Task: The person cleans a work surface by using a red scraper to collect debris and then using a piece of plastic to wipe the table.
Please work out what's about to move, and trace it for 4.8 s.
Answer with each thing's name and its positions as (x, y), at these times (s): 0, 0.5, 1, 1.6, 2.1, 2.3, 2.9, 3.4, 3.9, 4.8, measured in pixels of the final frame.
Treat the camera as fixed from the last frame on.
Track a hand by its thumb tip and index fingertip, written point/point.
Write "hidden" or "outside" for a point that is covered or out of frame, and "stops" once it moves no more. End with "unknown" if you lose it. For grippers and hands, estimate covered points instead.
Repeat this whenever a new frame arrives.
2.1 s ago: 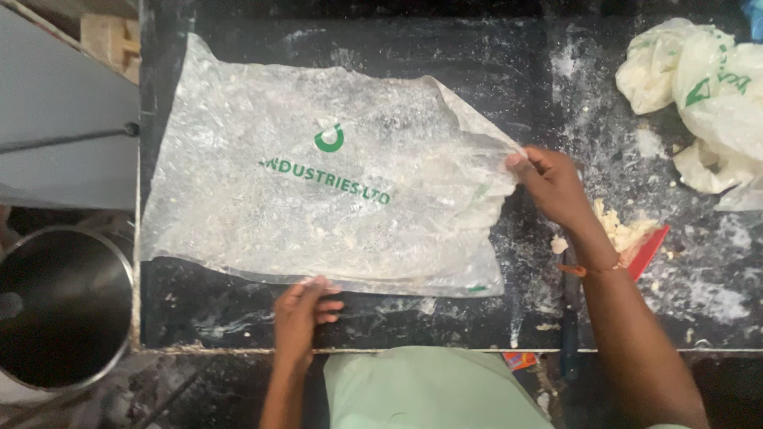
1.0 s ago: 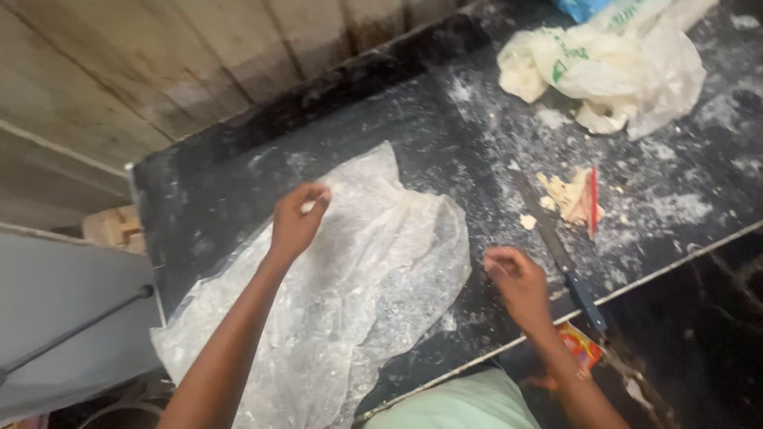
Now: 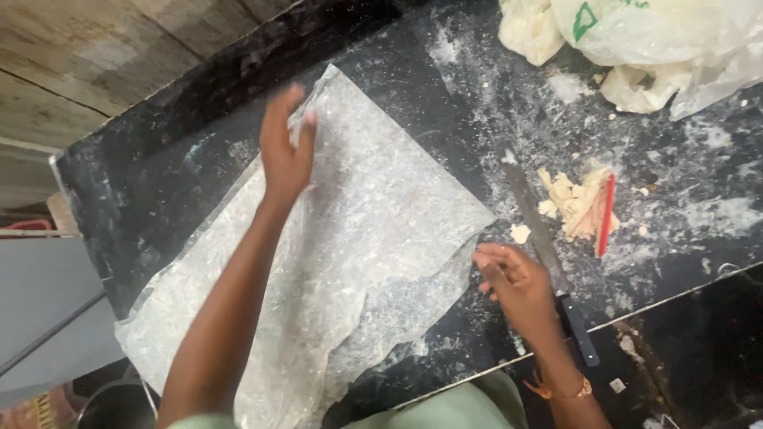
flat translucent plastic bag with green print: (304, 268) (278, 303) (254, 321) (248, 334) (242, 317) (266, 285) (260, 327) (281, 335) (205, 387) (177, 380)
long knife with dark blue handle: (550, 259) (550, 259) (550, 259) (550, 259) (550, 259) (550, 259) (534, 269) (527, 279) (504, 304) (504, 361)
left hand: (312, 116)/(300, 94) (197, 255)/(188, 254) (190, 288)/(169, 258) (131, 319)/(119, 293) (109, 299)/(99, 305) (97, 278)/(85, 269) (390, 343)/(393, 306) (382, 340)/(375, 334) (357, 329)/(352, 321) (347, 319)/(343, 312)
right hand: (483, 262)/(482, 245) (454, 254)/(456, 256) (371, 343)/(389, 315) (351, 367)/(347, 366) (304, 405)/(305, 409) outside (538, 355)/(565, 334) (550, 419)/(567, 394) (491, 421)/(523, 384) outside

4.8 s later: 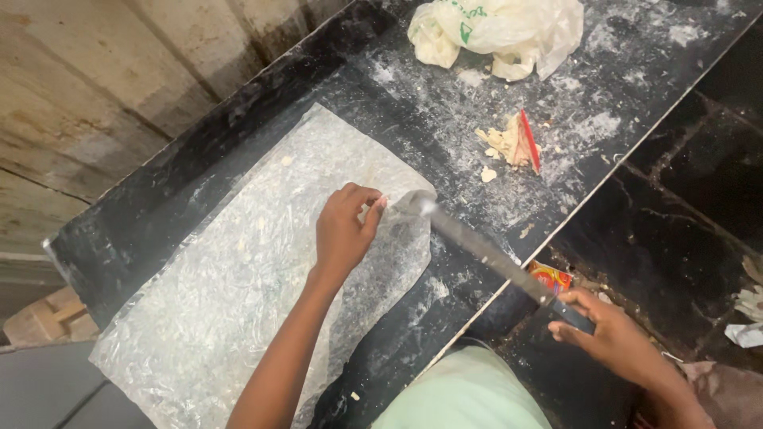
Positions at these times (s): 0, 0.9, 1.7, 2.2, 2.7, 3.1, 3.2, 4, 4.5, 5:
flat translucent plastic bag with green print: (262, 286) (278, 271) (290, 266) (309, 254) (316, 253) (316, 241) (319, 244) (301, 257) (292, 266) (300, 270)
long knife with dark blue handle: (507, 268) (446, 192) (631, 95) (543, 178) (523, 193) (463, 174) (469, 175) (394, 153) (446, 68) (427, 95)
left hand: (383, 203)/(378, 201) (369, 216)/(342, 189) (376, 217)/(348, 185) (462, 213)/(438, 194) (398, 156)/(393, 159) (434, 163)/(435, 158) (437, 164)/(436, 160) (384, 187)/(363, 174) (380, 207)/(342, 185) (379, 208)/(340, 185)
right hand: (547, 325)/(555, 310) (490, 227)/(494, 218) (679, 151)/(688, 143) (580, 220)/(587, 231) (577, 217)/(588, 210) (516, 197)/(527, 184) (517, 197)/(527, 181) (444, 160)/(454, 150) (482, 62)/(501, 49) (469, 85)/(478, 76)

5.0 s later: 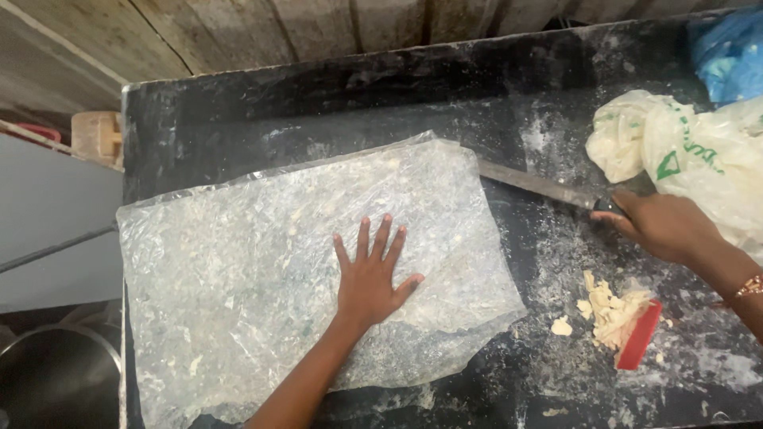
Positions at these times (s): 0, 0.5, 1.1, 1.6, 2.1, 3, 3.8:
flat translucent plastic bag with green print: (310, 286) (300, 284) (326, 251) (287, 287) (233, 306) (291, 303) (336, 282)
long knife with dark blue handle: (551, 188) (657, 101) (514, 341) (397, 418) outside outside outside
left hand: (420, 278)/(400, 229) (414, 280)/(394, 231) (388, 257)/(392, 216) (213, 366)/(218, 321) (227, 411)/(231, 401) (257, 425)/(257, 413) (332, 377)/(353, 334)
right hand: (603, 217)/(621, 210) (707, 180)/(738, 170) outside outside outside outside outside

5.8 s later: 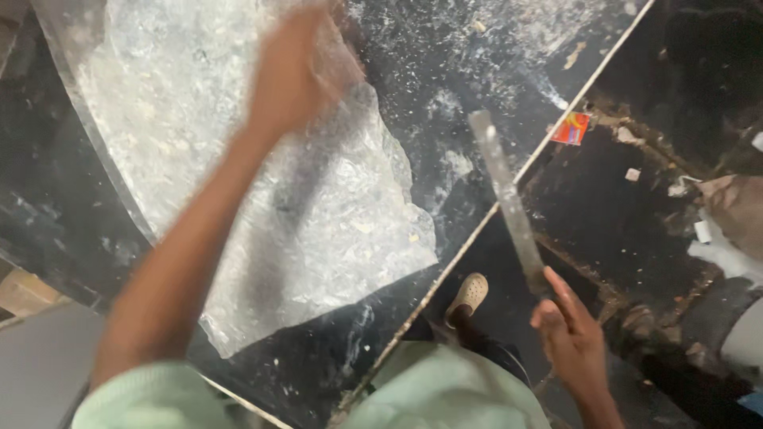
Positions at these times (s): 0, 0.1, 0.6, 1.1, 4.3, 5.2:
flat translucent plastic bag with green print: (244, 149) (222, 126) (255, 163) (221, 172) hidden (202, 214)
long knife with dark blue handle: (519, 226) (517, 224) (487, 267) (486, 312) hidden (405, 329)
left hand: (365, 117)/(362, 81) (405, 209)/(399, 171) (404, 264)/(393, 251) (367, 247)/(359, 241) unknown
right hand: (545, 302)/(552, 269) (546, 299)/(551, 265) (531, 323)/(521, 283) (526, 356)/(517, 318) (503, 350)/(496, 319) (447, 357)/(425, 318)

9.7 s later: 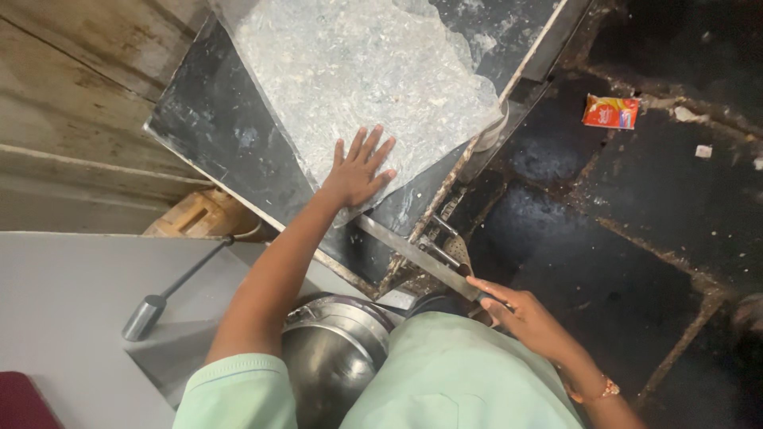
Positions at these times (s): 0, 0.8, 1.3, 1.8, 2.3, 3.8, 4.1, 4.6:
flat translucent plastic bag with green print: (364, 72) (369, 63) (348, 60) (352, 22) (380, 19) (334, 61) (354, 67) (389, 34)
long knife with dark blue handle: (429, 265) (508, 229) (573, 90) outside outside stops
left hand: (393, 174)/(392, 139) (397, 176)/(399, 141) (389, 169)/(387, 135) (506, 75)/(491, 56) (502, 31)/(484, 32) outside outside outside
right hand: (484, 302)/(470, 278) (547, 285)/(541, 258) (597, 137)/(604, 106) outside (506, 35)/(505, 42) outside/(441, 1) outside/(437, 4) outside

